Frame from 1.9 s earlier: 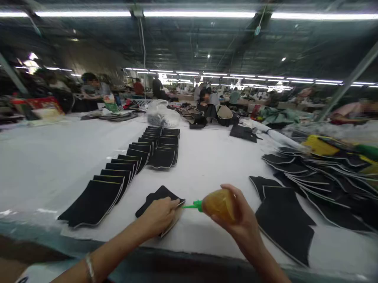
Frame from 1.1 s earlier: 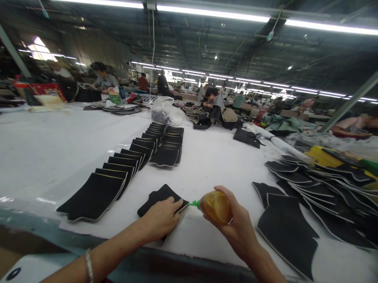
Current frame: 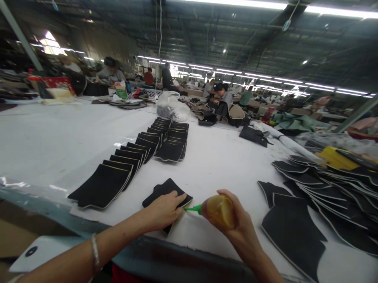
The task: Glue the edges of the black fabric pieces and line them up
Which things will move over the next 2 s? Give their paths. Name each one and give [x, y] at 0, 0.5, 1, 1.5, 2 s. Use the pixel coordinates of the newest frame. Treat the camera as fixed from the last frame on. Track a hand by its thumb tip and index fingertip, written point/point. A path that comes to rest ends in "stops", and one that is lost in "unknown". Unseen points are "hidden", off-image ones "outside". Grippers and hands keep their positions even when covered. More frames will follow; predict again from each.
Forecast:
glue bottle with green nozzle: [218, 211] [212, 226] [216, 222] [212, 228] [221, 215]
right hand: [210, 217]/[218, 194] [206, 235]/[212, 204] [209, 234]/[216, 204] [210, 241]/[215, 207] [215, 225]/[221, 198]

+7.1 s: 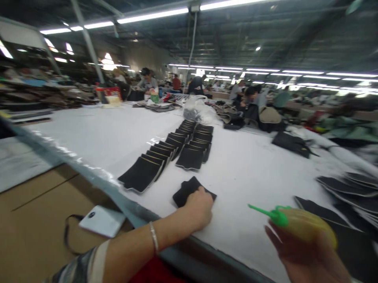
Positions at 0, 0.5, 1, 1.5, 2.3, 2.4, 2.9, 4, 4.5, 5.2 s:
glue bottle with green nozzle: [301, 226] [301, 224] [296, 221] [254, 207] [248, 207] [251, 203] [249, 209] [246, 221] [252, 213] [250, 210]
black fabric piece: [192, 194] [203, 194] [203, 193] [199, 191] [198, 191] [198, 191] [198, 193] [199, 194] [199, 193] [200, 191]
left hand: [209, 211]/[208, 205] [207, 211]/[207, 206] [209, 204]/[209, 204] [207, 199]/[216, 199] stops
right hand: [321, 230]/[302, 214] [319, 225]/[298, 210] [306, 220]/[292, 208] [245, 209]/[259, 191] [239, 207]/[251, 190] [241, 205]/[253, 189] [239, 210]/[248, 193] [240, 228]/[247, 203] [245, 220]/[253, 198] [243, 217]/[253, 196]

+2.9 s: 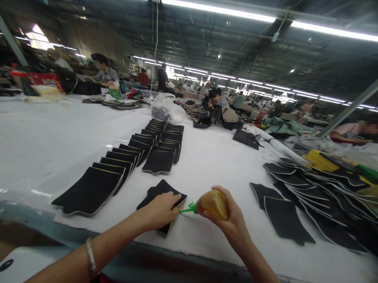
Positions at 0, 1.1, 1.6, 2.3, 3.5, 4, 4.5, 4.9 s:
glue bottle with green nozzle: [213, 205] [211, 218] [216, 208] [214, 205] [314, 218] [346, 226] [373, 234] [311, 219]
black fabric piece: [162, 201] [163, 203] [162, 201] [162, 200] [166, 205] [160, 164] stops
black fabric piece: [287, 219] [287, 219] [287, 219] [287, 219] [287, 219] [287, 219] [287, 219] [260, 228]
left hand: [175, 206]/[183, 199] [176, 206]/[183, 198] [176, 206]/[183, 200] [176, 205]/[184, 198] [162, 190]/[154, 192] [153, 174]/[151, 175] [223, 201]/[217, 196] [246, 211]/[236, 193]
right hand: [205, 209]/[212, 189] [206, 227]/[212, 199] [210, 217]/[217, 193] [209, 214]/[216, 191] [331, 221]/[286, 196] unknown

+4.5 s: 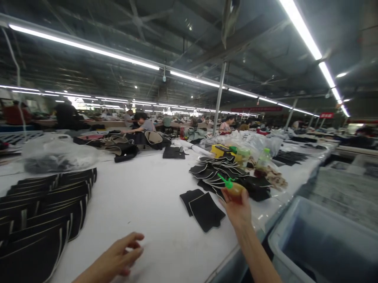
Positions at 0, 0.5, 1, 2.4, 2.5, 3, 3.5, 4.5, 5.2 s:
glue bottle with green nozzle: [234, 190] [210, 204] [204, 212] [178, 235] [169, 239] [146, 252] [145, 252] [148, 242] [143, 255]
black fabric piece: [207, 211] [187, 241] [112, 276] outside outside outside outside outside outside
left hand: [144, 245]/[143, 240] [175, 232]/[168, 217] [99, 267]/[99, 256] outside outside/[118, 276] outside/[121, 267] outside/[120, 266] stops
right hand: [244, 188]/[235, 186] [217, 201]/[206, 202] [212, 209]/[201, 207] [177, 237]/[181, 218] [164, 248]/[174, 218] [133, 272]/[146, 230] [132, 270]/[144, 231] [137, 256]/[148, 225] [132, 274]/[142, 237]

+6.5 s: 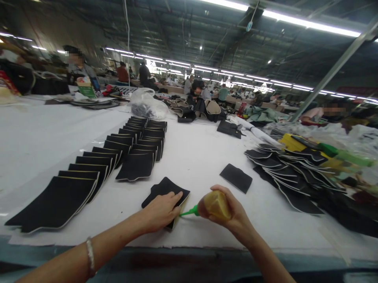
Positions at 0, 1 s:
glue bottle with green nozzle: [214, 206] [230, 199]
left hand: [179, 205]/[183, 193] [174, 197]/[178, 191]
right hand: [208, 212]/[213, 188] [233, 197]/[227, 188]

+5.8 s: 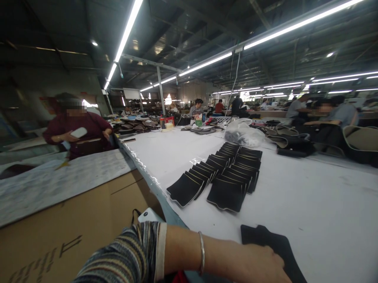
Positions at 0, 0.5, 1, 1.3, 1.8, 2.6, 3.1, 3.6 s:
left hand: outside outside outside outside/[289, 281] outside/[291, 279] [294, 268]/[310, 282] [293, 268]/[304, 282] [294, 273]/[311, 281]

